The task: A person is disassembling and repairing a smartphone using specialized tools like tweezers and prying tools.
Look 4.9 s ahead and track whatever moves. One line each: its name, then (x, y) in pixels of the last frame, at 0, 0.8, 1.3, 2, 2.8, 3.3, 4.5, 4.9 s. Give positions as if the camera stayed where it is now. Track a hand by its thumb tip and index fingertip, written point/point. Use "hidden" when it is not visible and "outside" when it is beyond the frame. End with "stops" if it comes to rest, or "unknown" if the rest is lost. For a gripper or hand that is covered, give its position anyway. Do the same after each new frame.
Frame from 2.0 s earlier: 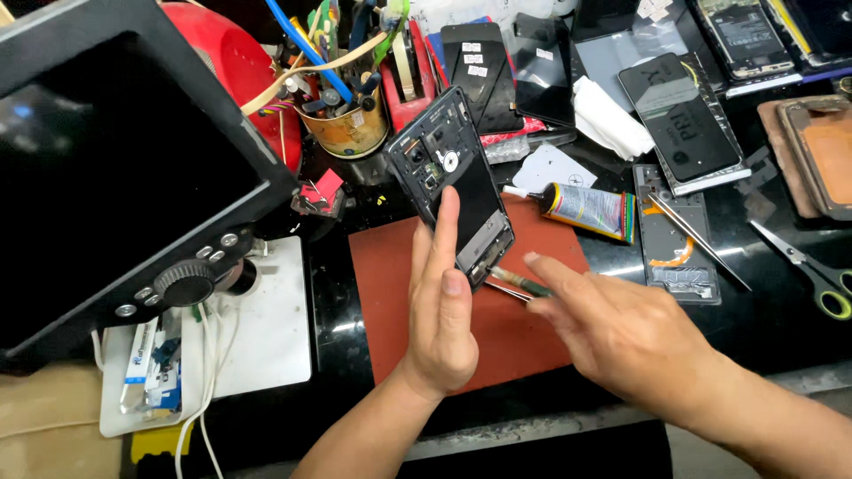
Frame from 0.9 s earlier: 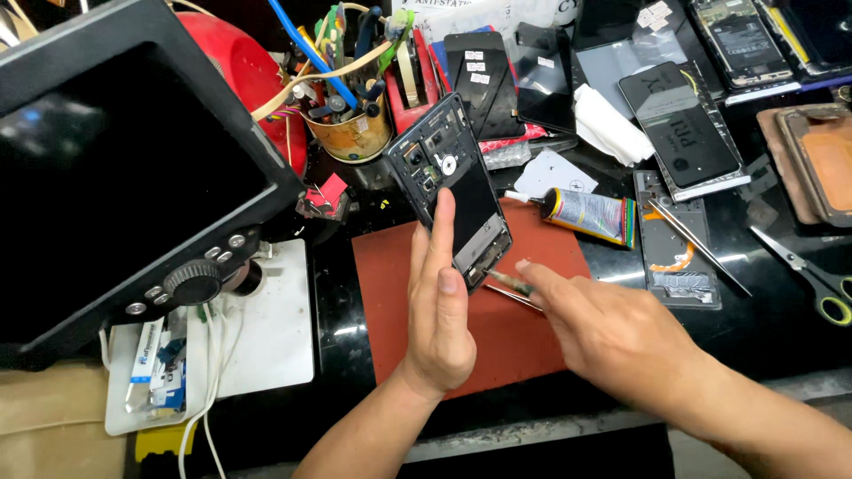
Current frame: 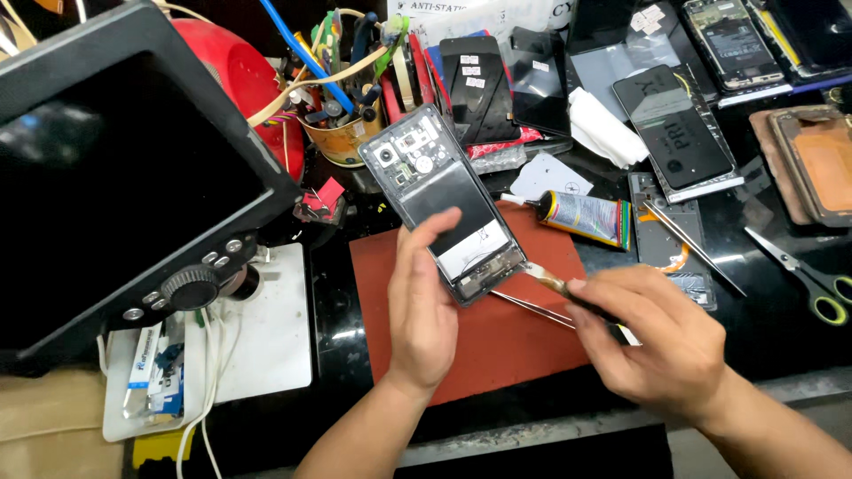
smartphone with back cover removed: (443, 205) (488, 223) (489, 222) (463, 210) (479, 204) (474, 204) (478, 206) (464, 211)
black-handled scraper knife: (582, 298) (565, 291) (578, 300) (596, 294) (581, 278) (580, 282) (585, 284) (600, 285)
left hand: (415, 254)/(455, 215) (506, 273)/(510, 272) (503, 272)/(511, 272) (475, 270)/(467, 206) (498, 293)/(488, 220) (491, 287)/(479, 213) (489, 294)/(481, 218) (448, 269)/(446, 203)
right hand: (575, 307)/(577, 288) (566, 297)/(554, 296) (576, 306)/(574, 289) (589, 303)/(596, 282) (575, 291)/(577, 257) (571, 294)/(561, 250) (573, 296)/(564, 254) (605, 295)/(599, 264)

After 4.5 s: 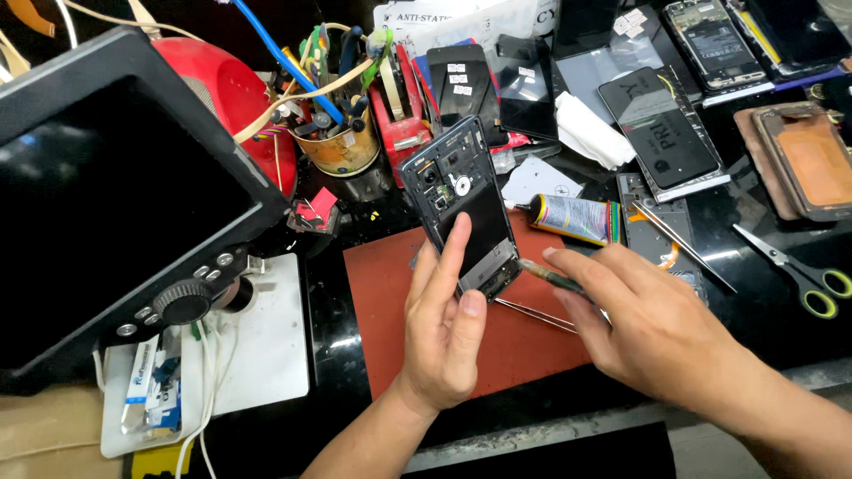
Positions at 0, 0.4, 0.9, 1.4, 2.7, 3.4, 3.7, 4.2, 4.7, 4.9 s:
smartphone with back cover removed: (462, 212) (449, 217) (446, 215) (459, 223) (467, 225) (457, 220) (435, 206) (440, 206) (462, 227) (466, 225)
black-handled scraper knife: (572, 285) (587, 285) (588, 279) (597, 285) (545, 295) (552, 296) (508, 313) (507, 311) (550, 290) (546, 290)
left hand: (475, 298)/(466, 223) (435, 274)/(433, 209) (419, 262)/(424, 204) (468, 268)/(487, 252) (474, 266)/(488, 264) (453, 266)/(470, 220) (409, 272)/(425, 201) (417, 290)/(439, 207) (464, 272)/(483, 260) (474, 272)/(485, 265)
right hand: (561, 297)/(551, 255) (592, 295)/(585, 264) (589, 286)/(572, 260) (603, 298)/(599, 272) (546, 303)/(538, 292) (554, 303)/(556, 294) (519, 329)/(509, 315) (520, 324)/(497, 318) (551, 297)/(551, 289) (548, 295)/(546, 292)

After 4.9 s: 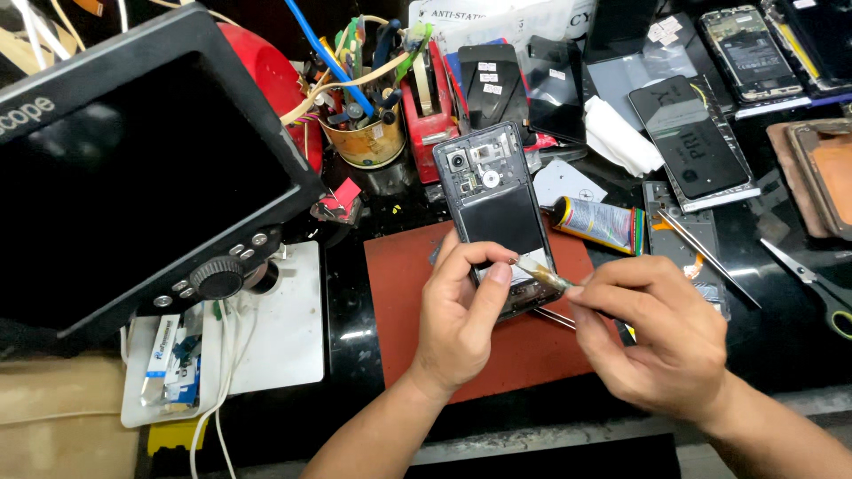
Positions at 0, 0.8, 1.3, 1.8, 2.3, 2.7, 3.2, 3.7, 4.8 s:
smartphone with back cover removed: (497, 221) (477, 211) (466, 199) (468, 200) (467, 199) (471, 199) (473, 201) (459, 206) (535, 198)
black-handled scraper knife: (574, 290) (563, 301) (541, 311) (535, 309) (531, 304) (521, 303) (521, 303) (597, 266) hidden
left hand: (503, 268)/(514, 262) (459, 262)/(469, 204) (439, 271)/(454, 200) (460, 286)/(461, 207) (457, 280)/(461, 202) (460, 278)/(461, 201) (460, 281)/(462, 199) (416, 249)/(419, 184) (506, 262)/(469, 194)
right hand: (576, 295)/(574, 292) (574, 316)/(570, 299) (543, 324)/(538, 305) (526, 334)/(521, 270) (538, 308)/(519, 270) (521, 335)/(497, 282) (525, 326)/(503, 287) (593, 279)/(581, 245) (603, 189)/(517, 203)

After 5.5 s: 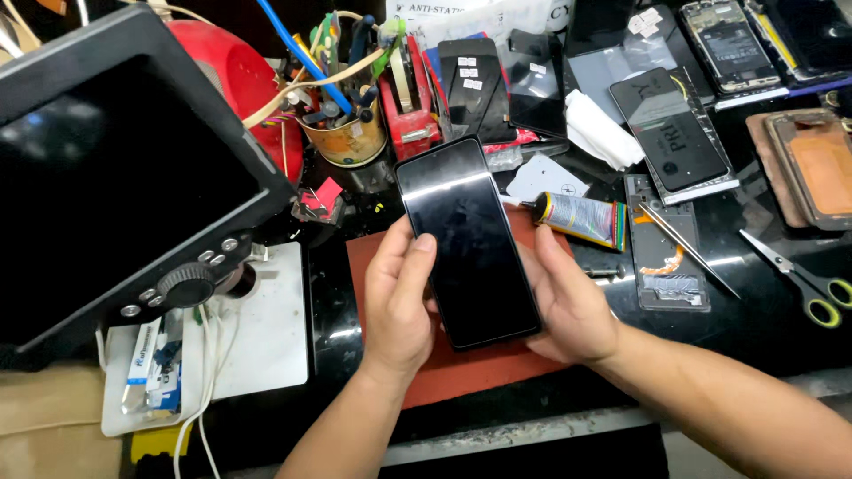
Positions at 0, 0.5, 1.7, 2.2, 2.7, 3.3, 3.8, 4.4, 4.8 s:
smartphone with back cover removed: (469, 243) (467, 245) (469, 251) (459, 279) (455, 285) (450, 280) (447, 280) (478, 270) (480, 270)
left hand: (423, 243)/(435, 213) (422, 247)/(434, 214) (428, 257)/(431, 207) (412, 270)/(386, 205) (413, 264)/(390, 204) (395, 250)/(396, 195) (409, 255)/(398, 199) (455, 262)/(439, 209) (455, 264)/(443, 210)
right hand: (539, 234)/(454, 238) (508, 272)/(459, 240) (500, 291)/(467, 265) (499, 308)/(469, 296) (489, 310)/(456, 322) (477, 317)/(465, 313) (475, 315)/(451, 299) (536, 245)/(505, 218) (535, 246)/(503, 226)

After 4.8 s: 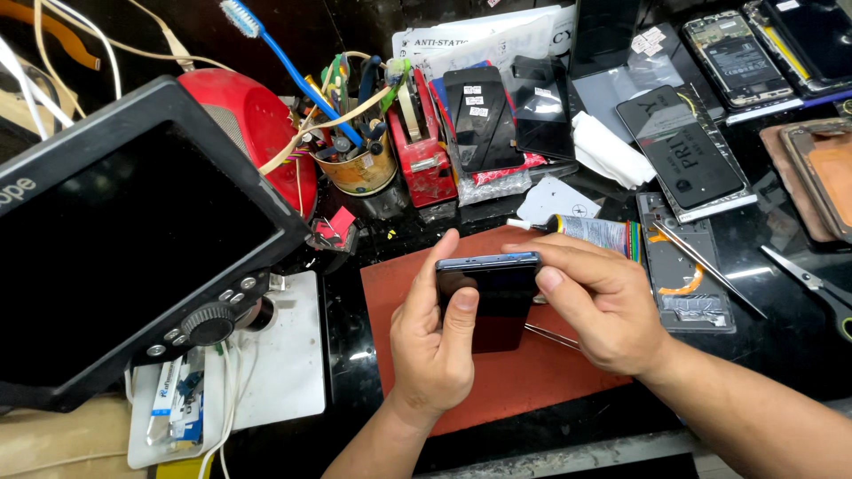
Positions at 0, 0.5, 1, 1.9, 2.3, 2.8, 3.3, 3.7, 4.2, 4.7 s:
smartphone with back cover removed: (489, 298) (490, 297) (491, 318) (497, 328) (500, 325) (498, 315) (496, 324) (499, 326) stops
left hand: (464, 294)/(450, 239) (463, 293)/(450, 238) (473, 294)/(451, 243) (465, 283)/(475, 247) (467, 287)/(476, 249) (472, 292)/(469, 259) (476, 294)/(459, 245) stops
right hand: (542, 274)/(510, 253) (542, 271)/(512, 254) (539, 260)/(508, 239) (551, 291)/(511, 255) (528, 289)/(509, 261) (530, 279)/(514, 267) (526, 270)/(505, 253) stops

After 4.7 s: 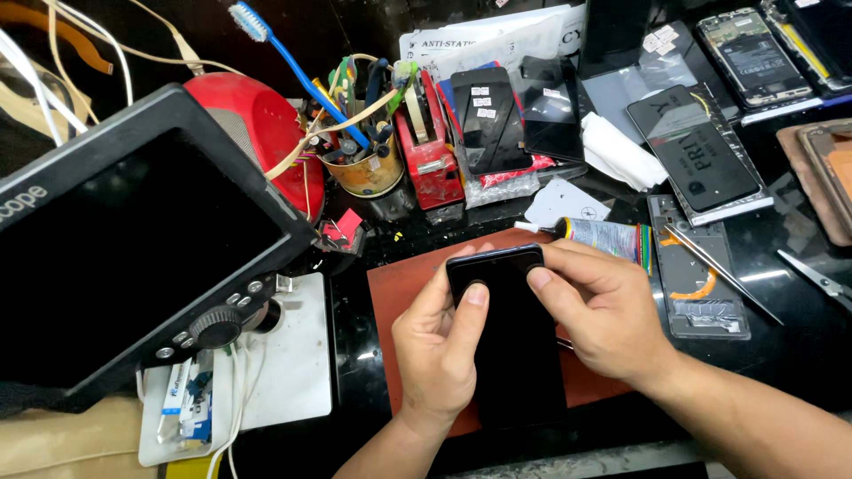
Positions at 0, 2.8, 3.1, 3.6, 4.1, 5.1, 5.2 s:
smartphone with back cover removed: (509, 335) (430, 314) (436, 310) (447, 323) (468, 324) (454, 276) (456, 276)
left hand: (480, 293)/(473, 249) (377, 264)/(375, 244) (383, 267)/(387, 254) (382, 277)/(391, 226) (441, 287)/(459, 282) (459, 287)/(444, 247) (464, 288)/(450, 249)
right hand: (535, 275)/(513, 259) outside outside/(522, 313) (475, 388)/(531, 312) (525, 443)/(504, 417) (508, 298)/(493, 224) (496, 305)/(484, 223)

